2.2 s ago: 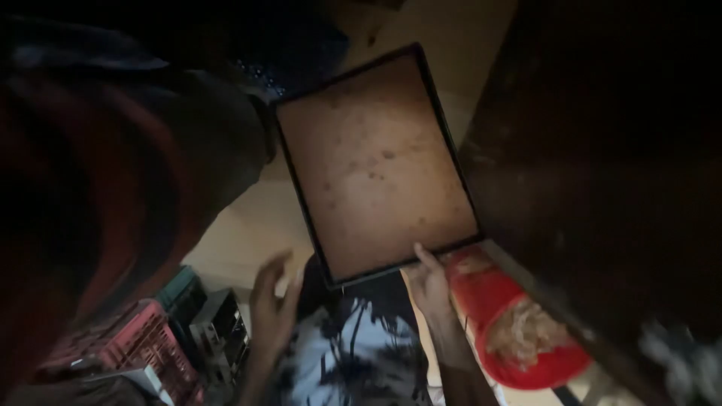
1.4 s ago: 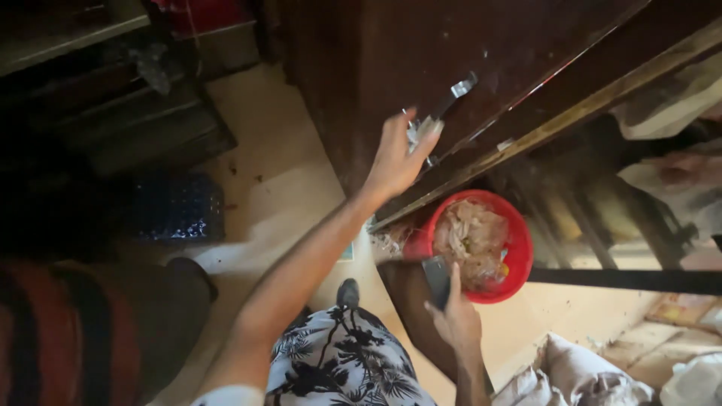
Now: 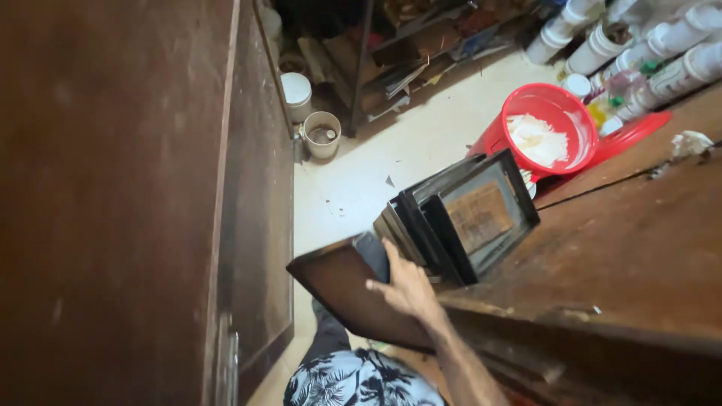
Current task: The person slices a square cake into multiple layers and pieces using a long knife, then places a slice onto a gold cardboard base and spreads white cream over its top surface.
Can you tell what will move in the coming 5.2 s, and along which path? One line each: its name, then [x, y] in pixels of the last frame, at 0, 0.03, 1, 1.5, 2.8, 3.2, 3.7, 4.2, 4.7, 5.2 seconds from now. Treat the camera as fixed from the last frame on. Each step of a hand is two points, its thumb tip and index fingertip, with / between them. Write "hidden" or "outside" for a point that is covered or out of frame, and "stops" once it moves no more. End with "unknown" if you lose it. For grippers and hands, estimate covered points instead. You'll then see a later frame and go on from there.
black baking tray: [355, 291] [352, 275] outside outside outside outside outside outside outside outside
square sponge cake: [350, 293] [347, 278] outside outside hidden hidden outside stops
left hand: [198, 318]/[195, 320] [199, 312]/[195, 315] [464, 40]/[466, 34] outside outside outside outside outside outside outside
right hand: [368, 283]/[388, 235] [365, 266]/[386, 221] [554, 16]/[555, 22] outside outside outside outside outside outside outside

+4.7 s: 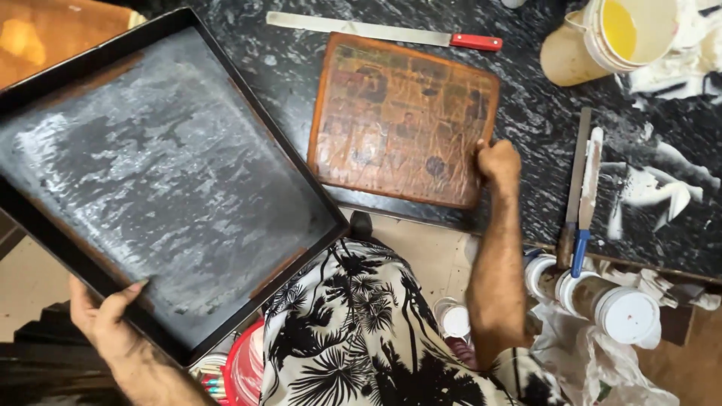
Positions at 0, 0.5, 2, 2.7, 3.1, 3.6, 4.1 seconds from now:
black baking tray: [158, 186] [156, 200] [126, 245] [126, 268] [185, 129] outside outside
brown baking paper liner: [404, 122] [404, 119] [406, 119] [570, 202] [451, 116] hidden hidden
left hand: [133, 290]/[96, 250] [137, 319]/[86, 281] [123, 370]/[64, 343] [132, 361]/[68, 335] [155, 232]/[103, 209] outside outside
right hand: [480, 139]/[488, 150] [473, 112]/[479, 116] [379, 138]/[375, 142] [560, 167]/[565, 149] [404, 98]/[406, 74] [92, 53]/[94, 21] outside

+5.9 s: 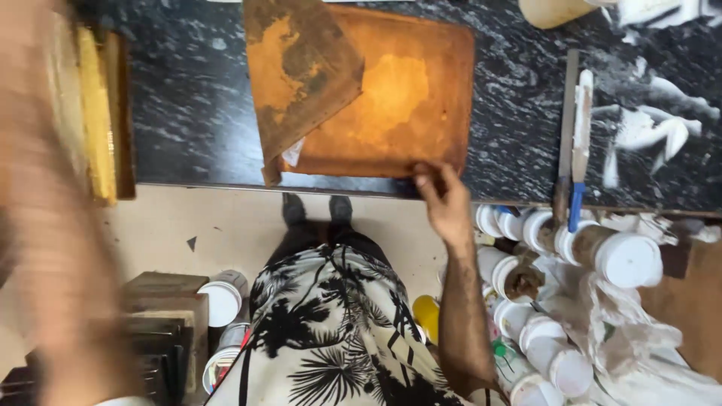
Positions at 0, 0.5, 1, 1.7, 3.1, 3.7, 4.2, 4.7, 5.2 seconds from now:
brown baking paper liner: [296, 73] [232, 59] [176, 111] hidden [182, 44] stops
square tan cardboard base: hidden hidden hidden hidden [349, 250] [387, 87] [380, 91] [377, 101] [377, 101]
long red-handled knife: outside outside outside outside outside outside outside outside [553, 72]
right hand: [420, 183]/[424, 166] [435, 195]/[440, 181] [353, 170]/[365, 141] [333, 216]/[330, 209] [473, 271]/[470, 237] [423, 156]/[452, 121] [457, 106]/[476, 85] outside [504, 163]/[515, 166]

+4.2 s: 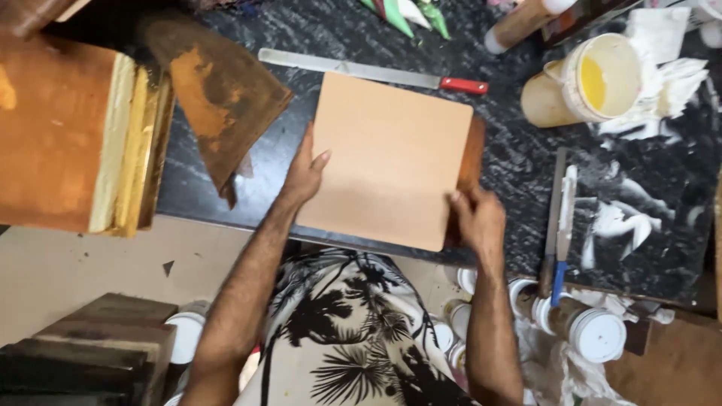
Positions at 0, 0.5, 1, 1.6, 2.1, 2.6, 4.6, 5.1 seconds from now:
square tan cardboard base: [386, 160] [382, 168] [382, 168] [382, 168] [382, 168] [336, 192] [451, 231] [451, 231]
long red-handled knife: [372, 71] [375, 72] [537, 184] [457, 219] [455, 217] [455, 220] [445, 223] [443, 217]
left hand: [329, 151]/[312, 121] [347, 156]/[326, 126] [379, 181]/[324, 131] [375, 174]/[329, 127] [361, 164]/[315, 122] [354, 173]/[336, 142] [438, 199]/[437, 185] [438, 198]/[444, 176]
right hand: [454, 191]/[470, 175] [455, 86]/[459, 66] [489, 244]/[497, 248] [431, 286]/[436, 289] [428, 285]/[434, 286] [430, 277]/[437, 279] [424, 263]/[432, 264] [422, 262]/[429, 264]

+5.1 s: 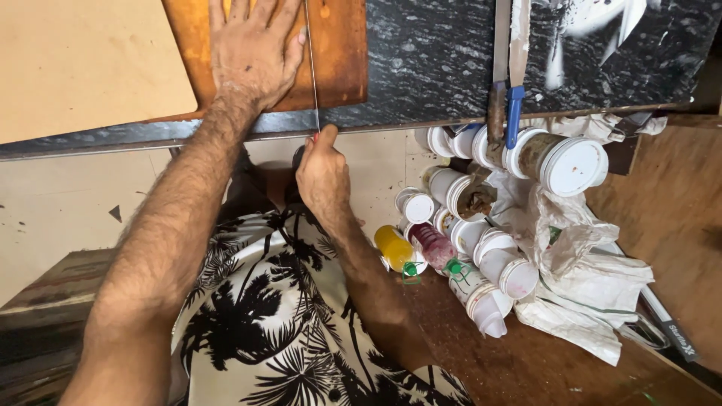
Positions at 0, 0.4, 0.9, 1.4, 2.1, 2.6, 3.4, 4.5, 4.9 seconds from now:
square sponge cake: [271, 51] [271, 51] [271, 51] [271, 51] [271, 51] [271, 51] [271, 51] outside outside
square tan cardboard base: [88, 65] [88, 65] [88, 65] [88, 65] [88, 65] [11, 30] outside outside outside
long red-handled knife: [312, 65] [316, 63] [313, 65] [314, 66] [313, 71] outside outside [369, 22] outside
narrow strip of cake: hidden hidden hidden hidden [338, 45] outside outside stops
left hand: [295, 35]/outside [299, 34]/outside [296, 39]/outside [294, 40]/outside [298, 43]/outside [60, 140]/[64, 147] outside outside outside
right hand: [309, 141]/[321, 140] [312, 141]/[324, 140] [306, 147]/[323, 144] [309, 145]/[324, 143] [305, 162]/[318, 162] [350, 115]/[365, 114] [343, 107]/[365, 101] [359, 160]/[373, 147] [358, 120]/[371, 116]

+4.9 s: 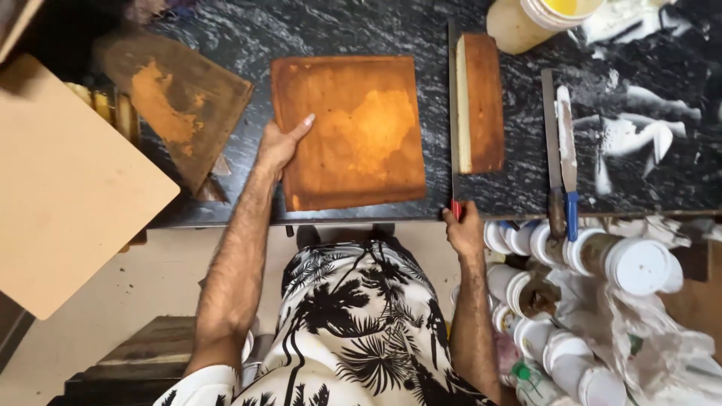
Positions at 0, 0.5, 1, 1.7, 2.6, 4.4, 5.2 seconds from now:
square sponge cake: [347, 132] [364, 121] [382, 114] [329, 105] [334, 131] [334, 131] [329, 112]
long red-handled knife: [453, 122] [456, 118] [454, 115] [453, 115] [306, 153] [285, 194] [432, 150]
left hand: [310, 121]/[305, 118] [288, 117]/[294, 112] [315, 86]/[330, 79] [371, 108]/[329, 81] [283, 110]/[267, 87] [255, 105]/[266, 97] [364, 117]/[336, 83]
right hand: [445, 210]/[454, 208] [445, 204]/[458, 204] [444, 206]/[456, 204] [444, 198]/[458, 195] [308, 204]/[308, 215] [290, 233]/[287, 237] [423, 210]/[424, 203]

